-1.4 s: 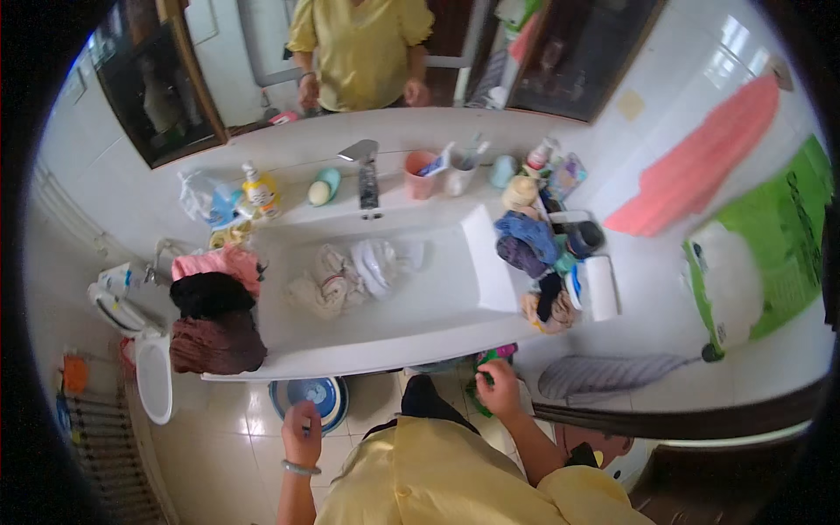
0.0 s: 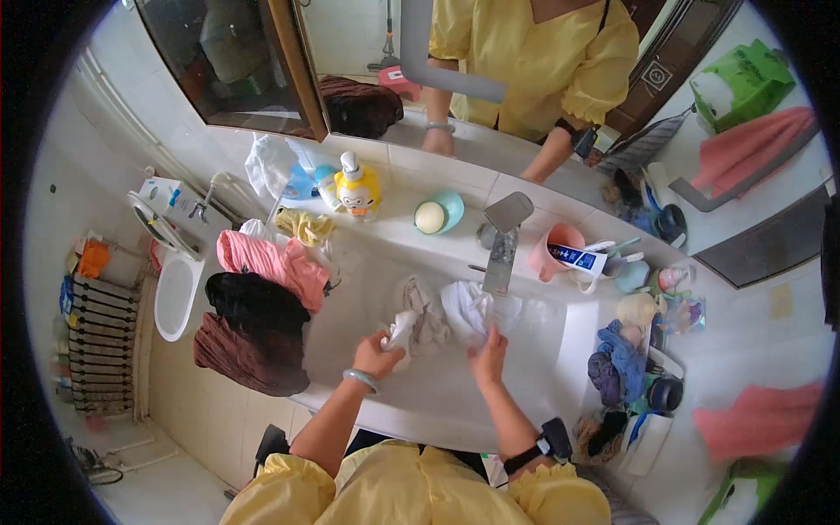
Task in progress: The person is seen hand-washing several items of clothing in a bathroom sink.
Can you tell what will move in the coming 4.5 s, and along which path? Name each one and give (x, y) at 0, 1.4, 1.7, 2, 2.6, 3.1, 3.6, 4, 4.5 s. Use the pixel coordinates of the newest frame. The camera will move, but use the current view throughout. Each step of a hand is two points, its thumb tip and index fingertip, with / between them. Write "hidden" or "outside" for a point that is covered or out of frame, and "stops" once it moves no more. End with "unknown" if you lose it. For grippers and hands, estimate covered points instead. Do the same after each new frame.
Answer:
small white garment: (399, 333) (474, 377) (486, 382) (478, 360) (465, 378) (508, 372) (477, 365) (475, 379) (500, 366)
left hand: (400, 355)/(392, 341) (472, 345)/(490, 357) (485, 380)/(486, 364) (471, 378)/(453, 346) (449, 335)/(470, 341) (499, 369)/(481, 355) (447, 376)/(451, 344) (459, 332)/(478, 347) (487, 355)/(477, 350)
right hand: (468, 349)/(497, 322) (448, 388)/(467, 383) (494, 345)/(501, 351) (496, 355)/(512, 340) (449, 392)/(458, 382) (515, 348)/(521, 350) (490, 352)/(511, 333) (458, 402)/(473, 397) (503, 342)/(512, 349)

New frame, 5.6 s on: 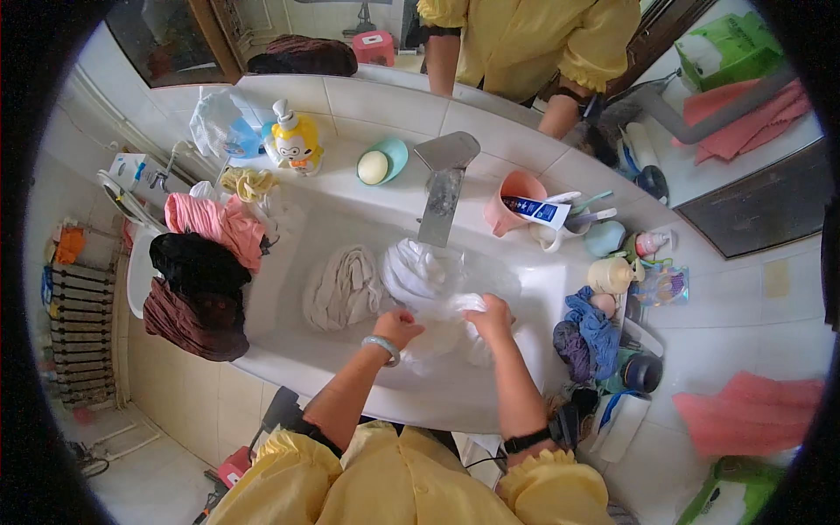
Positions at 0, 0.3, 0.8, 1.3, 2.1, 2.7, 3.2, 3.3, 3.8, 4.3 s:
small white garment: (444, 328) (463, 321) (450, 321) (431, 308) (434, 330) (422, 329) (401, 340) (406, 333) (439, 323) (382, 330)
left hand: (425, 333)/(414, 320) (395, 325)/(394, 313) (389, 329)/(396, 314) (408, 336)/(406, 315) (451, 346)/(444, 316) (412, 338)/(412, 310) (407, 281)/(445, 293) (412, 288)/(447, 296) (421, 333)/(401, 303) (405, 336)/(405, 307)
right hand: (465, 314)/(481, 307) (526, 336)/(536, 321) (502, 331)/(506, 310) (463, 314)/(477, 296) (439, 315)/(455, 326) (450, 313)/(471, 293) (385, 353)/(403, 350) (388, 346)/(409, 343) (480, 311)/(504, 302) (446, 312)/(463, 290)

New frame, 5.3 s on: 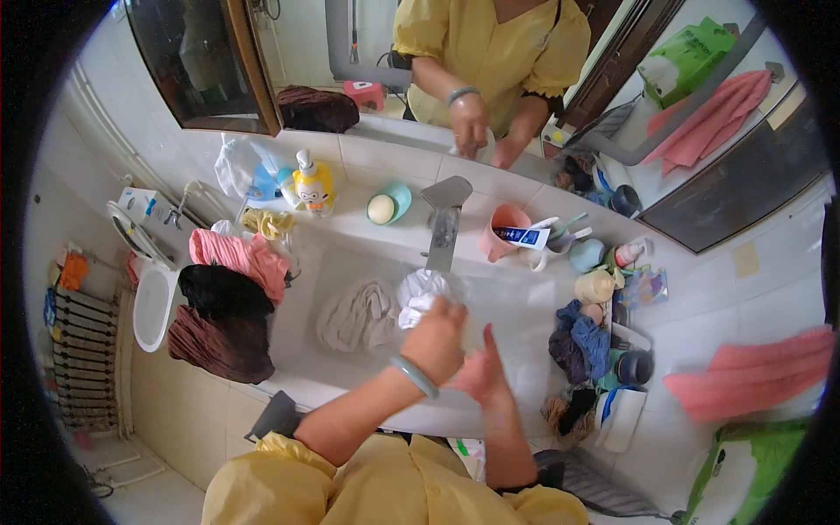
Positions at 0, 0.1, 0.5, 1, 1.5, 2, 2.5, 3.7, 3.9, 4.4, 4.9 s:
small white garment: (423, 312) (422, 330) (398, 343) (411, 354) (483, 387) (519, 417) (533, 417) stops
white garment with gray lettering and cartoon print: (357, 315) (357, 315) (357, 315) (357, 315) (357, 315) (357, 315) (363, 308) (407, 327) (408, 336) (432, 328) (402, 322)
left hand: (455, 341)/(457, 319) (458, 364)/(467, 344) (357, 320)/(381, 310) (411, 317)/(409, 320) (463, 368)/(464, 356) (376, 347)/(370, 338) (342, 335)/(342, 325) (340, 308)/(339, 292) (387, 342)/(392, 315) (419, 345)/(424, 315) (416, 316)/(418, 293)
right hand: (492, 327)/(468, 326) (469, 328)/(443, 316) (435, 331)/(408, 325) (396, 363)/(398, 364) (483, 413)/(500, 383) (500, 432)/(524, 395) (392, 345)/(399, 329) (473, 342)/(488, 315) (434, 362)/(444, 330) (461, 328)/(457, 297) (441, 329)/(442, 311)

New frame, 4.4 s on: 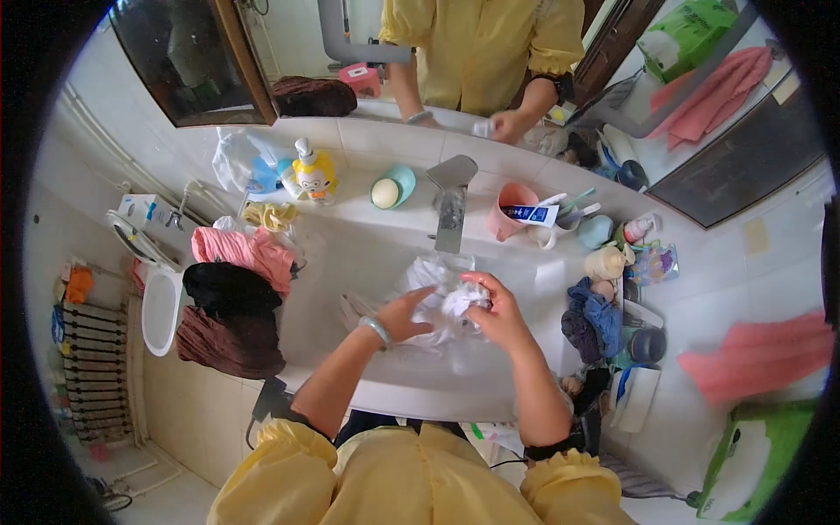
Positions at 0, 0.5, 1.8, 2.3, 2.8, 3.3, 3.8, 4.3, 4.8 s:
white garment with gray lettering and cartoon print: (444, 312) (414, 305) (351, 319) (374, 307) (419, 221) (408, 334) (421, 325) (426, 325) (434, 315)
left hand: (431, 330)/(434, 299) (428, 300)/(429, 277) (320, 320)/(317, 298) (287, 278)/(279, 253) (89, 160)/(125, 82) (401, 346)/(409, 324) (405, 331)/(405, 319) (392, 339)/(401, 322) (357, 260)/(346, 261)
right hand: (472, 311)/(467, 279) (452, 312)/(453, 294) (385, 309)/(391, 301) (484, 295)/(508, 259) (733, 282)/(785, 201) (447, 351)/(443, 325) (435, 330)/(440, 312) (444, 346)/(435, 329) (536, 280)/(532, 273)

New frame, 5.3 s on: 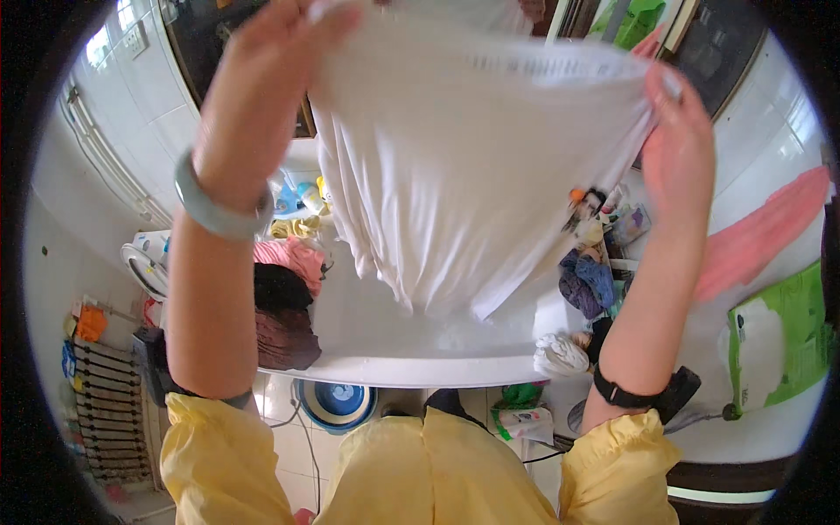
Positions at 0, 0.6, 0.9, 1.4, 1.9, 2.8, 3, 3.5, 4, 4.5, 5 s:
white garment with gray lettering and cartoon print: (459, 171) (436, 319) (431, 318) (436, 316) (437, 313) (525, 197) (491, 233) (410, 309) (418, 297) (426, 306) (505, 315)
left hand: (352, 28)/(352, 33) (433, 331)/(436, 309) (428, 331)/(433, 309) (427, 331)/(425, 315) (401, 307)/(394, 305) (436, 221)/(431, 192) (458, 211)/(471, 178) (392, 323)/(400, 278) (383, 256)/(413, 255) (431, 267)/(424, 272) (512, 289)/(494, 282)
right hand: (652, 83)/(638, 67) (462, 327)/(449, 312) (458, 327)/(446, 308) (464, 335)/(452, 326) (476, 295)/(475, 286) (642, 188)/(626, 172) (555, 262)/(536, 260) (436, 275)/(420, 274) (445, 281)/(422, 283) (418, 328)/(425, 310) (497, 345)/(523, 302)

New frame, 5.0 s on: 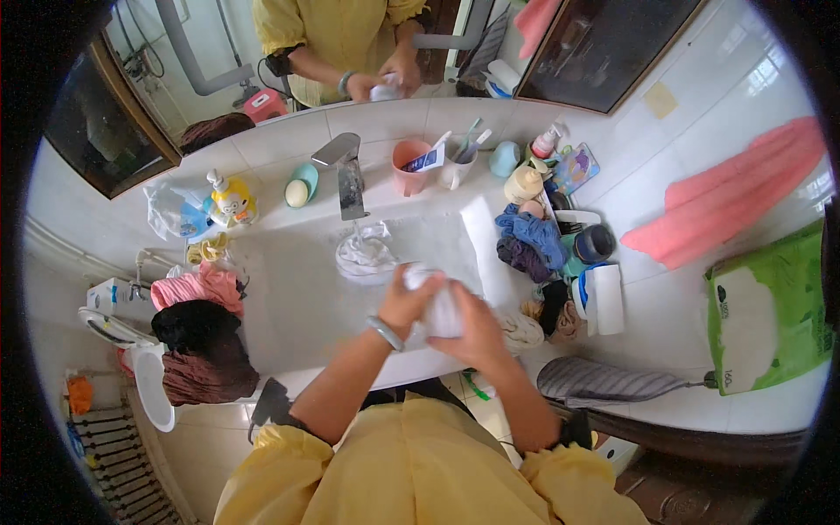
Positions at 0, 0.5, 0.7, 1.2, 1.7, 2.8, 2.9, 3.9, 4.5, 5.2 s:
white garment with gray lettering and cartoon print: (437, 302) (516, 313) (528, 314) stops
white garment with orange lettering: (367, 253) (367, 253) (367, 253) (378, 255) (370, 264) (367, 284) (366, 285) (345, 299) (356, 279) (358, 285)
left hand: (436, 275)/(419, 265) (395, 302)/(385, 300) (371, 303)/(366, 304) (350, 300)/(342, 306) (328, 259)/(331, 256) (343, 299)/(325, 297) (340, 297)/(324, 294) (297, 294)/(296, 300) (333, 296)/(328, 291) (352, 291)/(335, 266)
right hand: (432, 339)/(454, 285) (503, 339)/(533, 300) (438, 306)/(455, 266) (387, 283)/(400, 264) (398, 249)/(402, 239) (403, 263)/(409, 258) (403, 262)/(409, 257) (408, 271)/(423, 261) (380, 252)/(389, 235) (383, 297)/(390, 273)

